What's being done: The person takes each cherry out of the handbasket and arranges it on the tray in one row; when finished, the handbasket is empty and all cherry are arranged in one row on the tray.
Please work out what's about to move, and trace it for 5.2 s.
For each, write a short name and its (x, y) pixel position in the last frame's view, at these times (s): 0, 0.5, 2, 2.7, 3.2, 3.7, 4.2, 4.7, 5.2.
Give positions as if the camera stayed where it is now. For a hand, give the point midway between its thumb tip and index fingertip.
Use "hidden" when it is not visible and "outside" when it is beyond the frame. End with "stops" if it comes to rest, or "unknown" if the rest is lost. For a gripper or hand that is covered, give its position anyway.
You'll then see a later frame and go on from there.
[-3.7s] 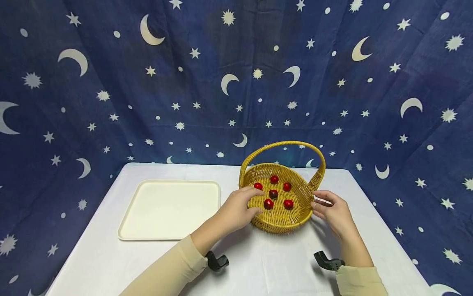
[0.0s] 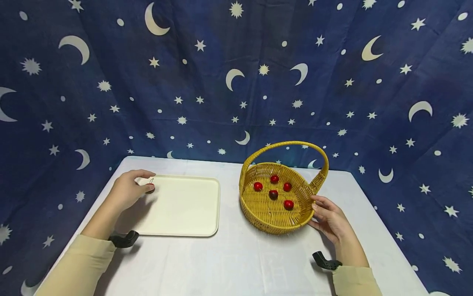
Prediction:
red cherry: (288, 205) (288, 205) (289, 207) (282, 205) (215, 202) (167, 186) stops
left hand: (154, 181) (209, 188) (291, 211) (287, 211) (219, 205) (168, 187) (165, 188) (165, 187) (191, 188)

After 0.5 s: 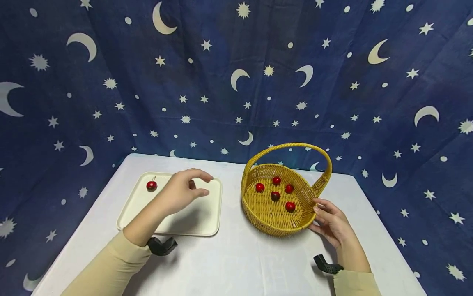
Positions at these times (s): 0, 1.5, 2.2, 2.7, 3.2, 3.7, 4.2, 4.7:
red cherry: (290, 207) (291, 209) (283, 207) (217, 202) (169, 184) stops
left hand: (211, 187) (292, 213) (288, 213) (221, 205) (171, 186) (167, 186) (167, 186) (193, 187)

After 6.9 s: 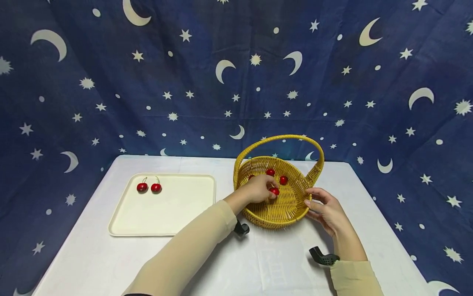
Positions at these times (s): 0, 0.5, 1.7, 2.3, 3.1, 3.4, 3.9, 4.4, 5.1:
dark red cherry: (275, 192) (274, 191) (172, 198) (171, 189) stops
left hand: (279, 195) (280, 194) (177, 202) (173, 192) (173, 190) (171, 189) (182, 184) (234, 196) (269, 186)

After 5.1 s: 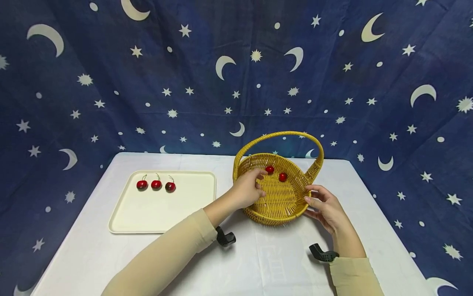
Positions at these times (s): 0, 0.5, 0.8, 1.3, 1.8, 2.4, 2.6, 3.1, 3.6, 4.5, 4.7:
red cherry: (256, 177) (260, 178) (262, 178) (270, 188) (271, 195) (271, 193) (271, 188) (258, 194) (207, 185) (187, 192) (185, 189)
left hand: (269, 184) (260, 175) (264, 180) (270, 191) (271, 197) (275, 198) (276, 192) (266, 197) (213, 189) (189, 194) (187, 192)

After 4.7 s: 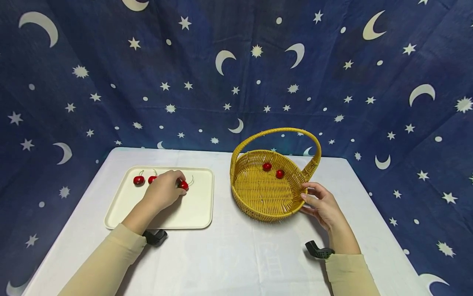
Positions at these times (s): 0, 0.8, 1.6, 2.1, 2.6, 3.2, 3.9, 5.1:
red cherry: (267, 166) (267, 166) (267, 166) (267, 166) (267, 166) (267, 166) (274, 170) (270, 182)
left hand: (185, 188) (166, 181) (177, 177) (233, 196) (269, 188) (270, 171) (271, 173) (273, 185)

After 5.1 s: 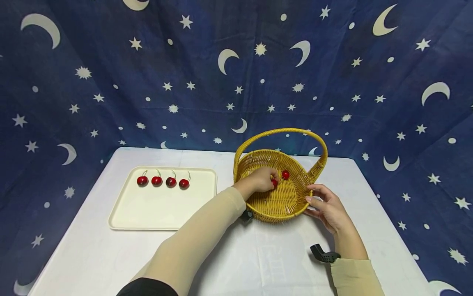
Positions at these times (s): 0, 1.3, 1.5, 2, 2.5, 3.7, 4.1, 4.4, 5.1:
red cherry: (274, 183) (230, 196) (209, 187) (198, 183) stops
left hand: (276, 186) (235, 199) (213, 189) (199, 184) (198, 184) (248, 197) (279, 180) (287, 167) (285, 171)

